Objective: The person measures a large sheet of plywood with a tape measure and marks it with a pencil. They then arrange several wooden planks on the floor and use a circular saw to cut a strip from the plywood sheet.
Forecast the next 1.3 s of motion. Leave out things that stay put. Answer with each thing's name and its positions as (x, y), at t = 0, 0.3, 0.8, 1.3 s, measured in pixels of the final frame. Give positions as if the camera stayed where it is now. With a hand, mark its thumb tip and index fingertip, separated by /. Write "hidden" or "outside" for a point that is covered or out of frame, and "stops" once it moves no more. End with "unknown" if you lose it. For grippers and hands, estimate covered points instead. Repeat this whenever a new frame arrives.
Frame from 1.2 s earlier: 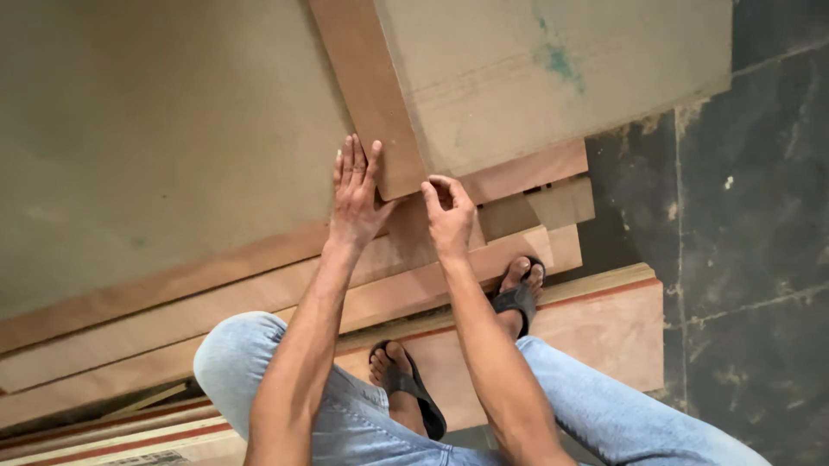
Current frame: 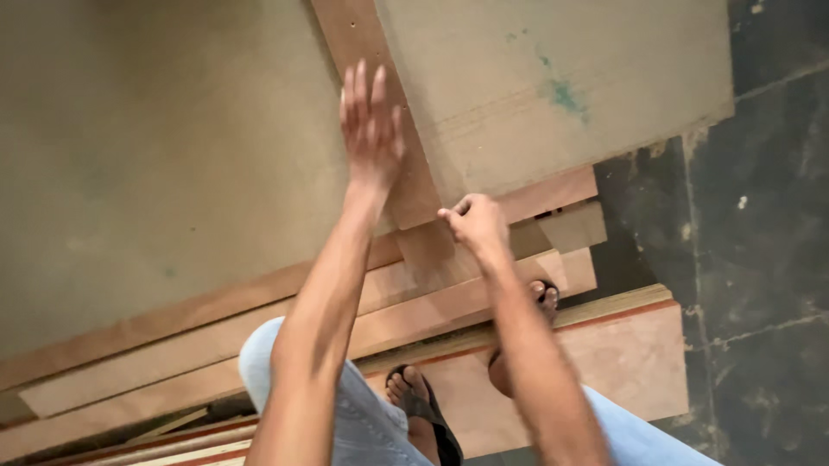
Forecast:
left hand: (391, 114)/(374, 78) (386, 81)/(366, 41) (386, 72)/(366, 30) outside
right hand: (440, 212)/(456, 218) (444, 216)/(470, 201) (468, 209)/(477, 207) outside

